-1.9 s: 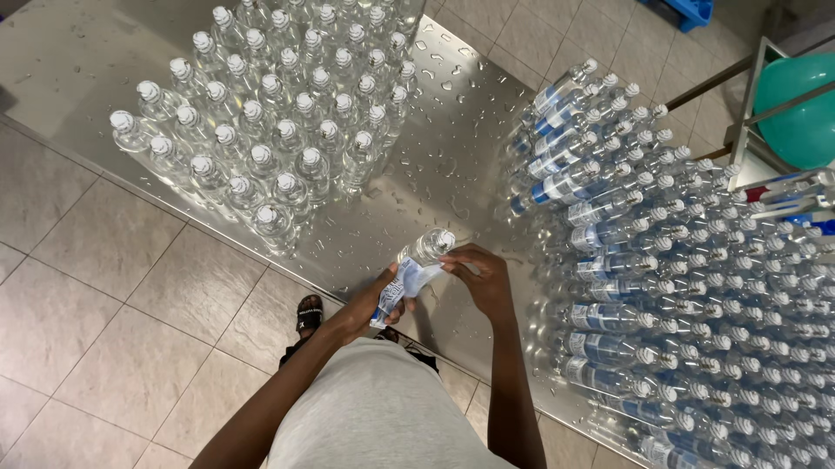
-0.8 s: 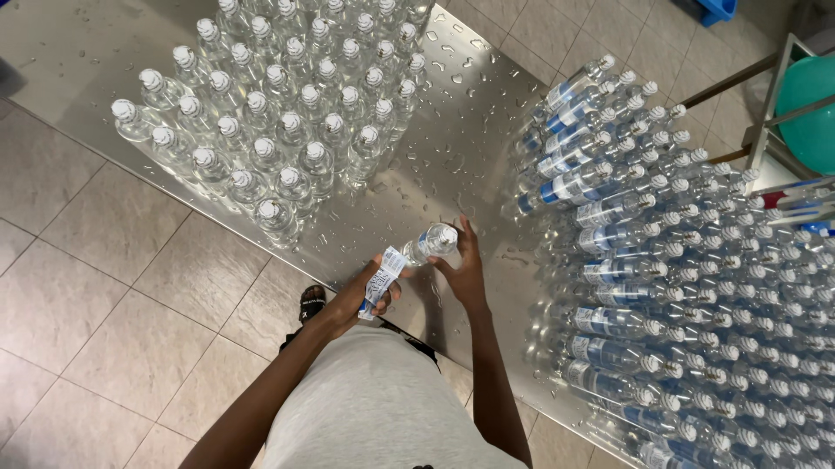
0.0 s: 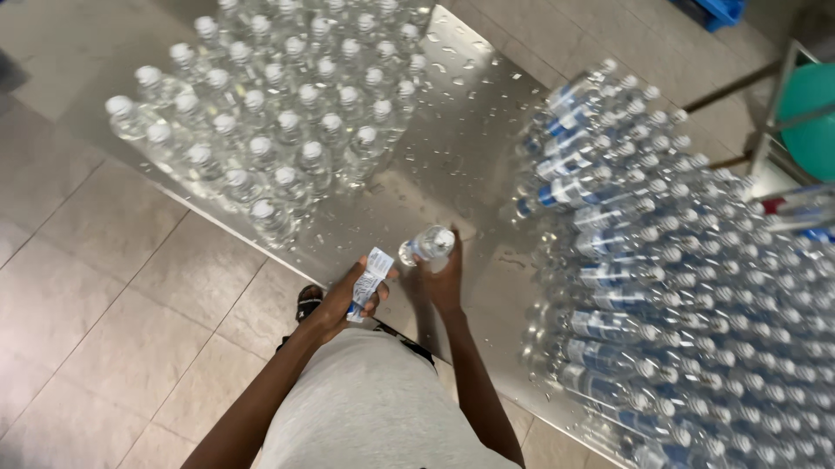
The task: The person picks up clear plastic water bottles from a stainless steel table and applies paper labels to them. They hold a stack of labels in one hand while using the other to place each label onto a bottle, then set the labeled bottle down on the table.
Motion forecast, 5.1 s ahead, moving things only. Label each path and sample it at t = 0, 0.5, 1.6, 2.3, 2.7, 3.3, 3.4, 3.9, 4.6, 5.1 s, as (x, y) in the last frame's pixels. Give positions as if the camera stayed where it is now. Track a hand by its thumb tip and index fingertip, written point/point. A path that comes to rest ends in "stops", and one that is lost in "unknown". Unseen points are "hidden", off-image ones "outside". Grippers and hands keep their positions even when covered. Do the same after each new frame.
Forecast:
stack of blue and white labels: (370, 283) (379, 293) (326, 285) (396, 311) (384, 298) (372, 296) (373, 295) (362, 291) (364, 295) (375, 315)
clear water bottle with white cap: (428, 246) (554, 222) (581, 210) stops
clear water bottle with white cap: (270, 220) (270, 220) (312, 234) (431, 249) (431, 249) (431, 249) (431, 249) (432, 249) (432, 248) (555, 241)
blue and white bottle label: (423, 248) (543, 225) (571, 212) (571, 212) (571, 212) (571, 212) (571, 212) (571, 212) (571, 212) hidden
blue and white bottle label: hidden hidden hidden (415, 297) (435, 275) (438, 244) (433, 247) (424, 251) (424, 249) (544, 243)
left hand: (364, 255)/(393, 275) (373, 265)/(403, 284) (315, 250)/(352, 277) (412, 281)/(419, 312) (391, 259)/(411, 295) (373, 260)/(402, 282) (373, 260)/(402, 281) (360, 257)/(392, 277) (362, 259)/(392, 281) (373, 280)/(403, 299)
right hand: (412, 256)/(454, 228) (531, 220)/(589, 220) (296, 246)/(333, 222) (414, 300)/(427, 276) (453, 269)/(455, 261) (456, 260)/(468, 239) (445, 265)/(470, 234) (417, 265)/(449, 235) (418, 258)/(462, 232) (540, 232)/(591, 235)

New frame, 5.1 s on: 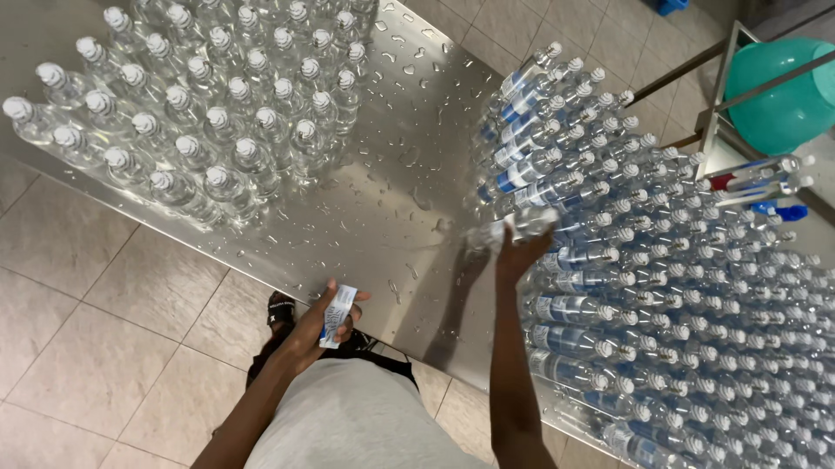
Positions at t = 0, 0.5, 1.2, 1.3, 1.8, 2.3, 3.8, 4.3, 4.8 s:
stack of blue and white labels: (337, 315) (286, 295) (287, 255) (294, 255) (331, 266) (321, 252) (278, 262) (277, 265) (307, 277)
clear water bottle with white cap: (517, 228) (545, 216) hidden hidden hidden hidden hidden hidden hidden
clear water bottle with white cap: (305, 147) (305, 147) (367, 221) (367, 218) (367, 218) (367, 218) (370, 219) (360, 216) (476, 239)
blue and white bottle label: hidden hidden hidden hidden (337, 234) (364, 197) (356, 219) (347, 215) (465, 239)
left hand: (332, 279)/(366, 296) (278, 257)/(322, 275) (300, 226)/(329, 255) (309, 225)/(332, 260) (348, 230)/(347, 269) (329, 210)/(348, 251) (277, 227)/(312, 246) (278, 225)/(311, 256) (310, 242)/(340, 263)
right hand: (503, 220)/(553, 220) (361, 232)/(385, 208) (354, 250)/(390, 235) (367, 255)/(385, 254) (364, 254)/(371, 239) (396, 216)/(394, 204) (357, 238)/(390, 214) (350, 234)/(399, 206) (465, 237)/(517, 240)

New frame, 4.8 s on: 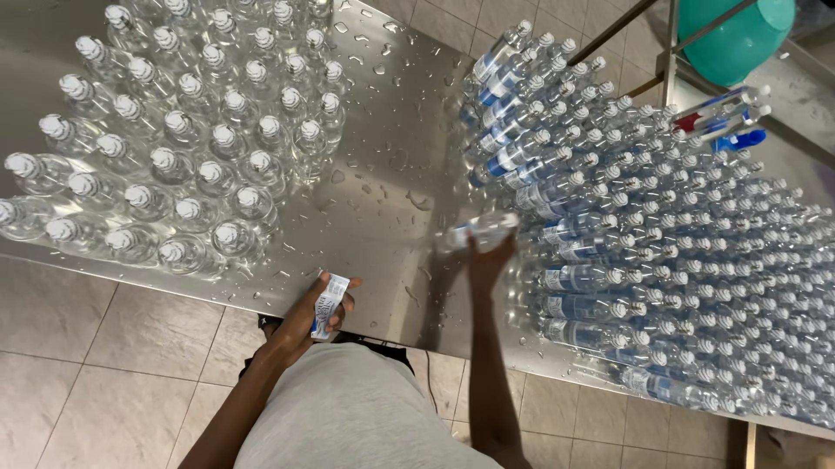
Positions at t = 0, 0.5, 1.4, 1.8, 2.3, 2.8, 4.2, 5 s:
stack of blue and white labels: (329, 306) (305, 306) (282, 318) (294, 316) (341, 311) (357, 314) (336, 279) (333, 282)
clear water bottle with white cap: (480, 232) (545, 220) stops
clear water bottle with white cap: (236, 242) (236, 242) (241, 245) (291, 249) (380, 234) stops
blue and white bottle label: (470, 234) (538, 222) stops
blue and white bottle label: hidden hidden hidden hidden hidden (373, 290) (403, 229) (414, 211)
left hand: (326, 273)/(356, 284) (297, 271)/(333, 280) (286, 276)/(308, 305) (293, 266)/(326, 310) (342, 270)/(367, 299) (364, 285)/(385, 312) (326, 251)/(354, 272) (324, 256)/(351, 273)
right hand: (464, 228)/(515, 222) (395, 257)/(424, 238) (226, 272)/(270, 225) (245, 252)/(287, 223) (371, 286)/(391, 254) (372, 291)/(379, 280) (432, 229)/(434, 219) (438, 215)/(442, 205)

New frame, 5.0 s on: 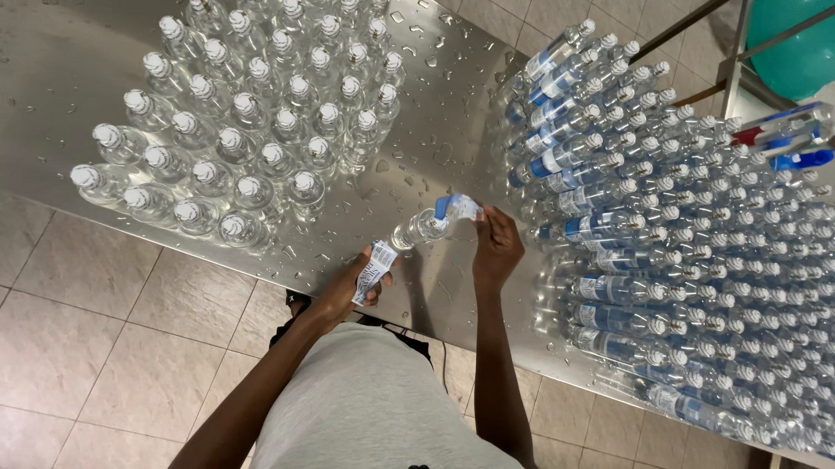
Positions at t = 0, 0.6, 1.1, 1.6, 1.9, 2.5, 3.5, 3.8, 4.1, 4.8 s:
stack of blue and white labels: (373, 272) (371, 272) (367, 270) (354, 272) (352, 275) (351, 277) (378, 286) (384, 296) (373, 303) (327, 281)
clear water bottle with white cap: (423, 227) (423, 227) (424, 227) (422, 229) (422, 230) (420, 228) (503, 244) (597, 260) stops
clear water bottle with white cap: (307, 193) (307, 193) (307, 193) (307, 193) (307, 193) (307, 193) (307, 193) (307, 193) (307, 193) (367, 219)
blue and white bottle label: (457, 208) (436, 226) (428, 225) (415, 232) (415, 233) (414, 230) (494, 244) (582, 259) hidden hidden
left hand: (367, 246)/(390, 264) (365, 247)/(388, 266) (362, 243)/(383, 263) (346, 247)/(370, 261) (344, 250)/(368, 263) (343, 251)/(367, 266) (374, 261)/(397, 276) (379, 266)/(407, 285) (366, 282)/(393, 288) (319, 253)/(351, 272)
right hand: (481, 215)/(486, 206) (455, 241)/(458, 230) (421, 242)/(456, 195) (403, 243)/(431, 209) (404, 244)/(424, 215) (401, 248)/(424, 214) (485, 245)/(534, 244) (533, 276)/(584, 283) (435, 264)/(450, 243) (347, 228)/(384, 206)

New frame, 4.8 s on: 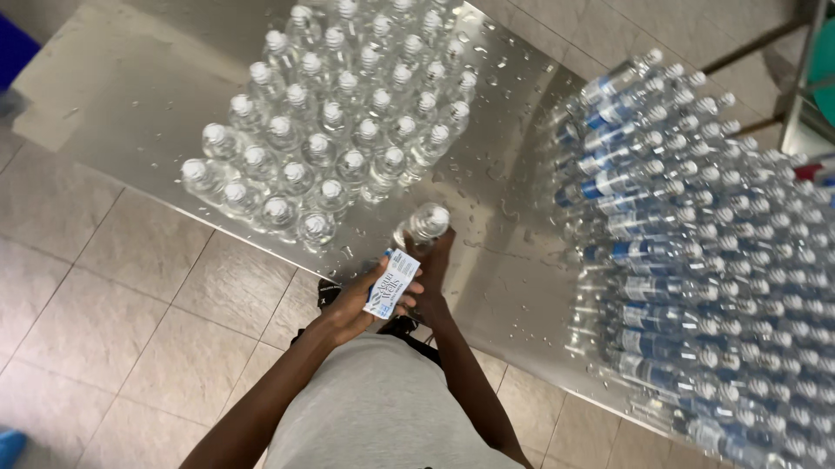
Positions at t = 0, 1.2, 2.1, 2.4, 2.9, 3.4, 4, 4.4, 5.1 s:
stack of blue and white labels: (391, 284) (432, 277) (419, 275) (417, 276) (409, 278) (402, 280) (415, 283) (431, 291) (376, 284)
clear water bottle with white cap: (424, 227) (469, 236) (469, 236) (469, 236) (465, 235) (462, 235) (473, 242) (592, 274) hidden
blue and white bottle label: hidden (482, 252) (483, 232) (479, 229) (458, 237) (453, 237) (466, 242) (581, 273) hidden
left hand: (387, 256)/(413, 277) (431, 253)/(452, 267) (416, 252)/(440, 264) (413, 252)/(435, 264) (403, 254)/(424, 264) (395, 257)/(417, 266) (411, 263)/(433, 271) (431, 266)/(452, 277) (371, 260)/(399, 269)
right hand: (401, 235)/(437, 215) (499, 246)/(502, 237) (503, 230)/(507, 220) (486, 250)/(512, 223) (461, 251)/(498, 207) (446, 254)/(461, 229) (458, 248)/(497, 222) (564, 272)/(632, 286) (394, 202)/(411, 183)

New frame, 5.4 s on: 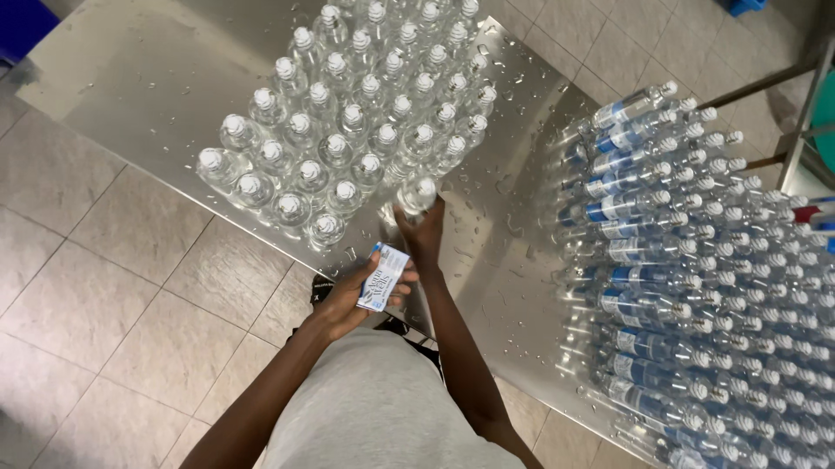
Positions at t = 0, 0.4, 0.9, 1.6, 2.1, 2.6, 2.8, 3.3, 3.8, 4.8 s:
stack of blue and white labels: (382, 278) (426, 289) (445, 308) (422, 289) (413, 287) (399, 286) (396, 287) (411, 290) (434, 302) (399, 276)
clear water bottle with white cap: (414, 202) (460, 249) (460, 249) (460, 249) (460, 249) (455, 247) (455, 245) (464, 251) (614, 328) hidden
clear water bottle with white cap: (444, 159) (444, 159) (444, 159) (444, 159) (444, 159) (444, 159) (444, 159) (444, 159) (444, 159) (444, 202)
blue and white bottle label: hidden hidden (460, 292) (477, 240) (465, 245) (447, 247) (447, 246) (455, 250) (599, 323) hidden
left hand: (379, 252)/(408, 265) (433, 267)/(449, 287) (460, 287)/(468, 308) (423, 264)/(445, 283) (416, 262)/(436, 282) (399, 262)/(421, 277) (395, 262)/(418, 276) (413, 266)/(432, 283) (440, 277)/(456, 295) (400, 250)/(423, 268)
right hand: (392, 208)/(432, 191) (469, 284)/(483, 269) (468, 293)/(474, 275) (501, 237)/(500, 227) (468, 264)/(501, 239) (437, 260)/(472, 225) (436, 260)/(467, 227) (448, 256)/(488, 232) (569, 322)/(634, 356) (425, 213)/(463, 197)

